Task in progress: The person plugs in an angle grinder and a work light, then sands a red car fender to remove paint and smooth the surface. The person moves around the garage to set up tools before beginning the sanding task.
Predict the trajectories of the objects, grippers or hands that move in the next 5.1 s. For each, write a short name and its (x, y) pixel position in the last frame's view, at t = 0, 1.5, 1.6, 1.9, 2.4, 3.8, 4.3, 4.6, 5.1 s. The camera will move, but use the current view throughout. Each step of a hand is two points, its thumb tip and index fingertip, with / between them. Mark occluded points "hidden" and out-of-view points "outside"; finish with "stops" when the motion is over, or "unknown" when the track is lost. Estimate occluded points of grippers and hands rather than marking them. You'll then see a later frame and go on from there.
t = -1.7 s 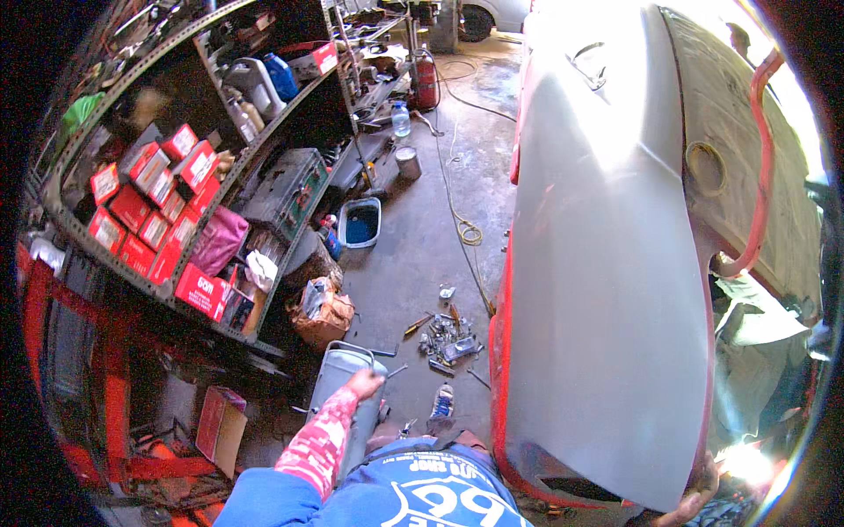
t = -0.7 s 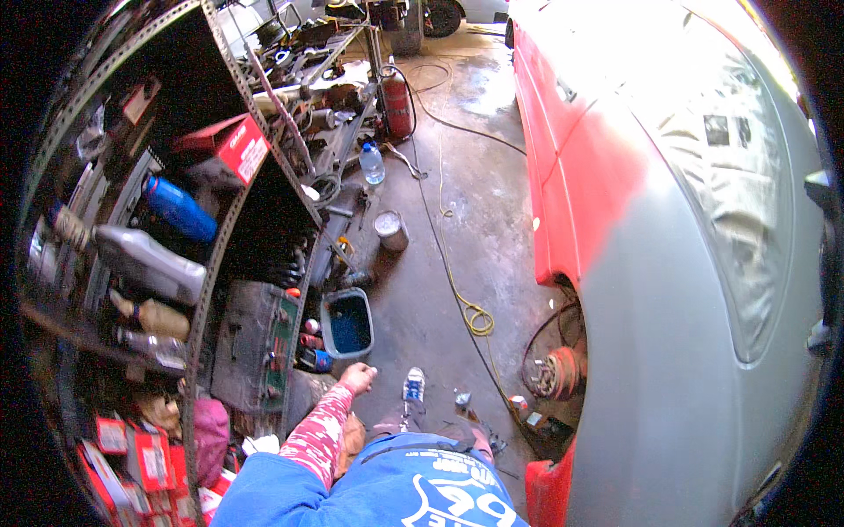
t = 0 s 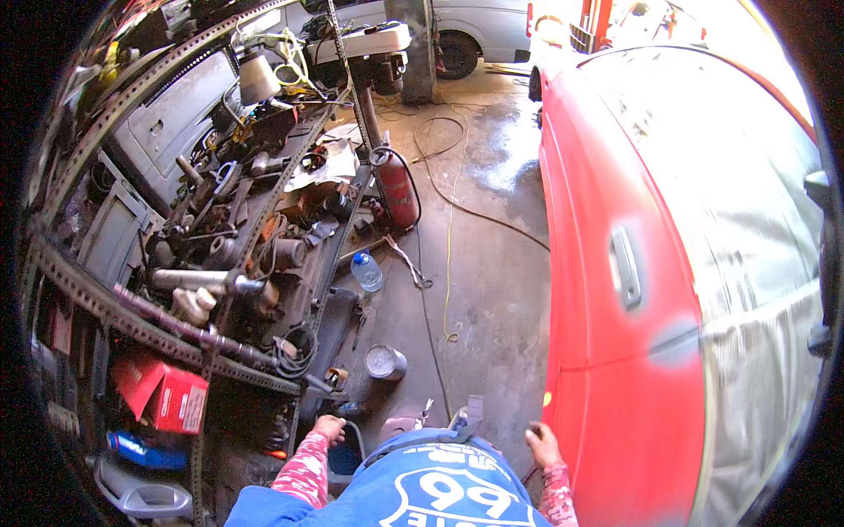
left hand: (345, 421)/(344, 428) (435, 173)/(430, 182) (441, 154)/(434, 164) (424, 96)/(423, 101) (397, 110)/(396, 115) (321, 92)/(319, 96) (343, 67)/(343, 70) (357, 69)/(357, 73) (366, 68)/(366, 70)
right hand: (525, 434)/(530, 425) (481, 76)/(479, 75) (483, 90)/(483, 91) (514, 115)/(513, 117) (448, 67)/(449, 68) (385, 64)/(386, 67) (339, 89)/(339, 93) (344, 87)/(344, 90) (404, 80)/(406, 82)

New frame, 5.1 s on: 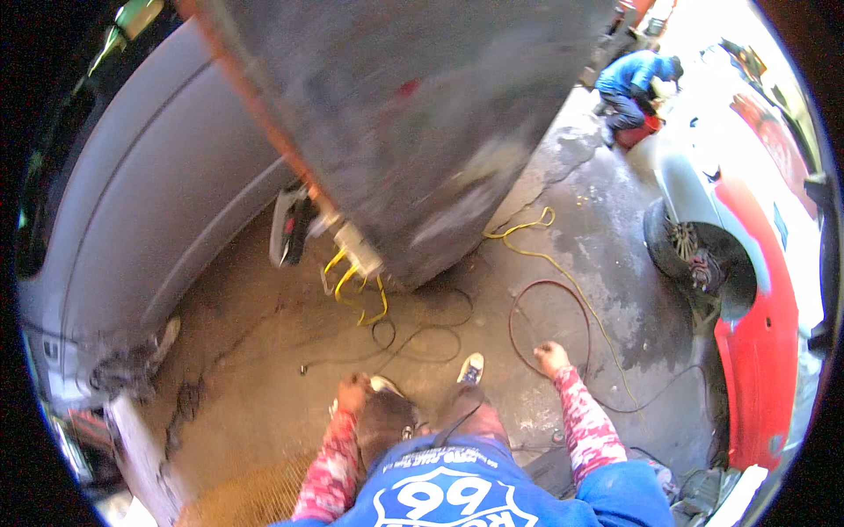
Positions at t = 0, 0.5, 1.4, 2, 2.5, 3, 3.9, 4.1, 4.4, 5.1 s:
yellow power cord: (525, 235) (525, 235) (511, 234) (546, 247) (557, 270) (539, 248) (582, 245) (580, 249) (556, 274) (517, 296)
black power cord with round plug: (305, 369) (305, 369) (305, 369) (305, 369) (305, 369) (305, 369) (305, 369) (305, 369) (300, 369) (335, 349)
left hand: (365, 374)/(365, 376) (436, 297)/(442, 283) (441, 249)/(439, 236) (450, 248)/(449, 232) (453, 260)/(449, 246) (348, 279)/(334, 270) (279, 315)/(276, 313) (298, 309)/(295, 306) (355, 343)/(353, 347) (344, 359)/(344, 353)
right hand: (533, 353)/(536, 351) (489, 271)/(492, 269) (488, 242)/(490, 234) (553, 247)/(559, 246) (576, 273)/(580, 277) (541, 237)/(543, 239) (584, 258)/(585, 261) (603, 275)/(606, 273) (554, 281)/(563, 277) (542, 278)/(551, 279)

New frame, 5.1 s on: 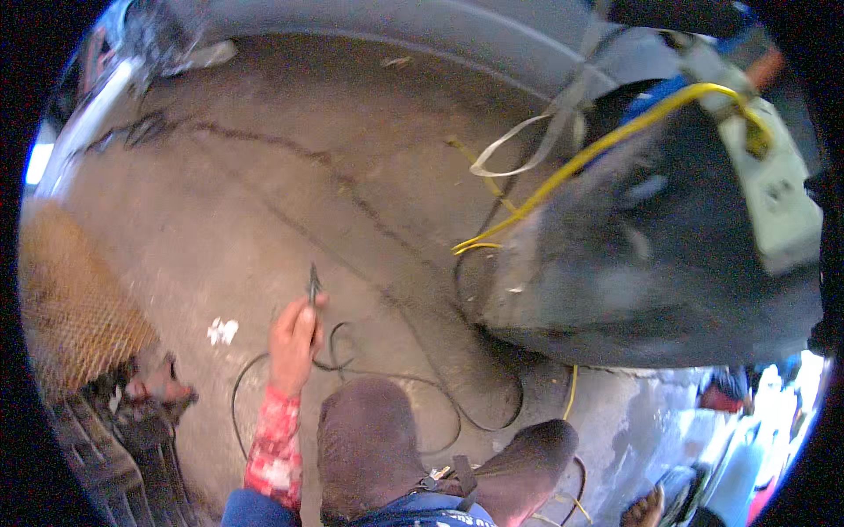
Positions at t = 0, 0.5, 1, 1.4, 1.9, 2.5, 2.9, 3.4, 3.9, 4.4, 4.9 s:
yellow power cord: (567, 461) (566, 411) (559, 412) (584, 417) (596, 418) (612, 404) (612, 403) (696, 413) hidden hidden hidden
black power cord with round plug: (314, 281) (586, 446) (548, 350) (680, 192) (745, 170) (755, 176) (777, 193) (754, 164) (754, 164) (754, 164) hidden
left hand: (312, 316)/(323, 306) (461, 487)/(463, 465) (570, 391)/(561, 353) (710, 223)/(678, 205) (738, 150)/(723, 133) (745, 157)/(730, 135) (769, 162)/(758, 143) unknown
right hand: (651, 481)/(643, 486) (563, 432)/(543, 431) (457, 434)/(472, 408) (605, 440)/(590, 450) (712, 430)/(705, 430) (696, 345)/(719, 338) (696, 347)/(723, 335) (736, 372)/(719, 383) unknown

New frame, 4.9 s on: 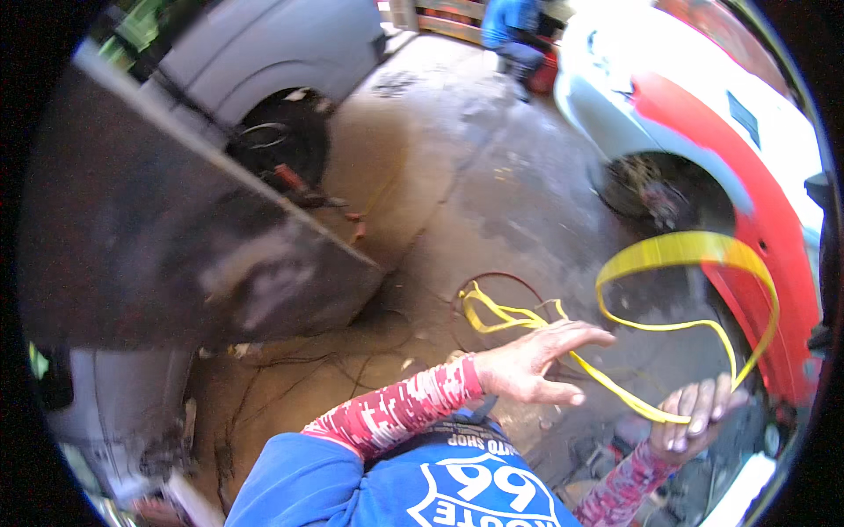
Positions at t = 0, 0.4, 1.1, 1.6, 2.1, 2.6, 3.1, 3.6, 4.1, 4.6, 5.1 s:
yellow power cord: (646, 395) (718, 321) (745, 323) (739, 321) (684, 299) (641, 315) (658, 358) (757, 371) hidden hidden hidden
red air hose: (521, 282) (521, 282) (521, 282) (521, 282) (521, 282) (627, 341) (682, 335) (784, 335) (784, 335) (784, 335) hidden
left hand: (581, 404)/(608, 342) (574, 299)/(567, 301) (726, 325)/(721, 330) (725, 287)/(718, 284) (684, 299)/(678, 300) (634, 329)/(631, 327) (653, 351)/(656, 355) (719, 318)/(720, 323) (752, 324)/(749, 327) (772, 375)/(766, 387) (779, 392)/(776, 388)

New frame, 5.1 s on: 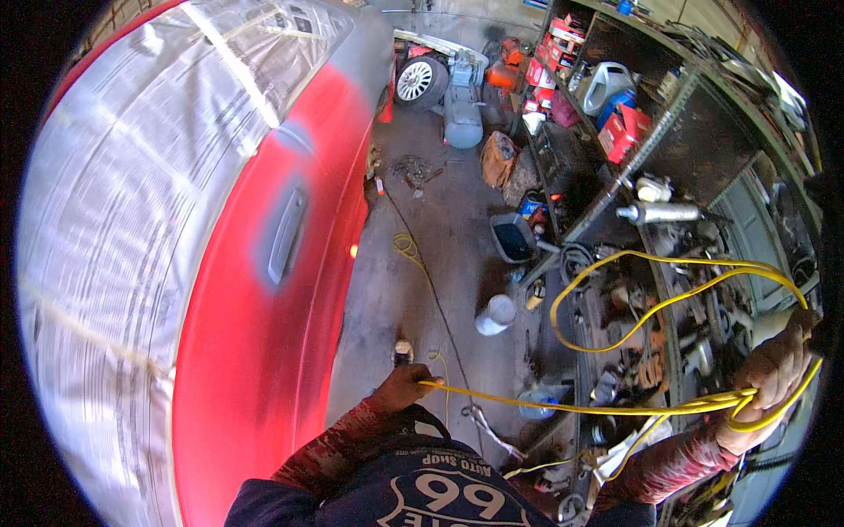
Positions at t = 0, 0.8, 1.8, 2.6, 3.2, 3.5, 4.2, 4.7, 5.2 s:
yellow power cord: (673, 402) (524, 99) (450, 63) (412, 55) (388, 78) (379, 81) (371, 82) (363, 82) (361, 81)
left hand: (443, 388)/(433, 389) (428, 126)/(433, 138) (421, 40)/(423, 40) (399, 38)/(397, 42) (378, 82)/(373, 87) (373, 81)/(372, 87) (369, 80)/(372, 85) (365, 79)/(368, 82) (360, 79)/(365, 81)
right hand: (814, 334)/(814, 336) (586, 76)/(572, 77) (475, 78)/(479, 81) (430, 65)/(429, 66) (433, 68)/(433, 72) (414, 60)/(414, 62) (355, 60)/(356, 63) stops

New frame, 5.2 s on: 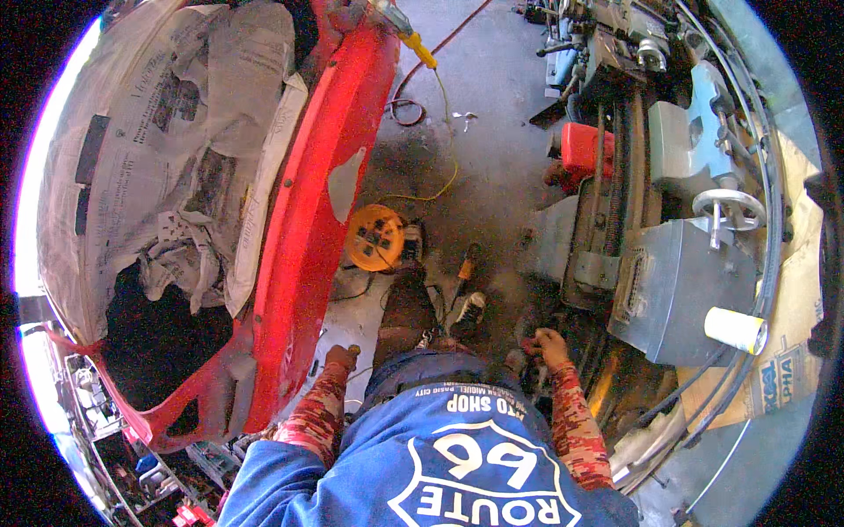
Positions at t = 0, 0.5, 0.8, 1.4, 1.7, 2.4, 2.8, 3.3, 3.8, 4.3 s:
yellow power cord: (355, 350) (364, 323) (364, 283) (343, 267) (345, 261) (348, 271) (359, 266) hidden hidden hidden
orange and black angle grinder: (466, 269) (466, 269) (466, 269) (477, 275) (480, 268) (484, 231) (481, 228) (465, 217) (453, 206) (452, 189)
left hand: (362, 351)/(350, 360) (362, 324)/(353, 327) (362, 288)/(357, 287) (345, 266)/(341, 266) (344, 263)/(340, 263) (347, 257)/(343, 257) (354, 255)/(352, 252) (376, 221)/(363, 213) (442, 239)/(461, 230) (454, 203)/(460, 204)
right hand: (535, 332)/(536, 330) (521, 331)/(523, 331) (472, 300)/(477, 294) (468, 265)/(467, 265) (483, 256)/(478, 254) (481, 226)/(482, 222) (475, 223)/(477, 221) (459, 217)/(459, 210) (463, 206)/(438, 201) (481, 208)/(481, 205)

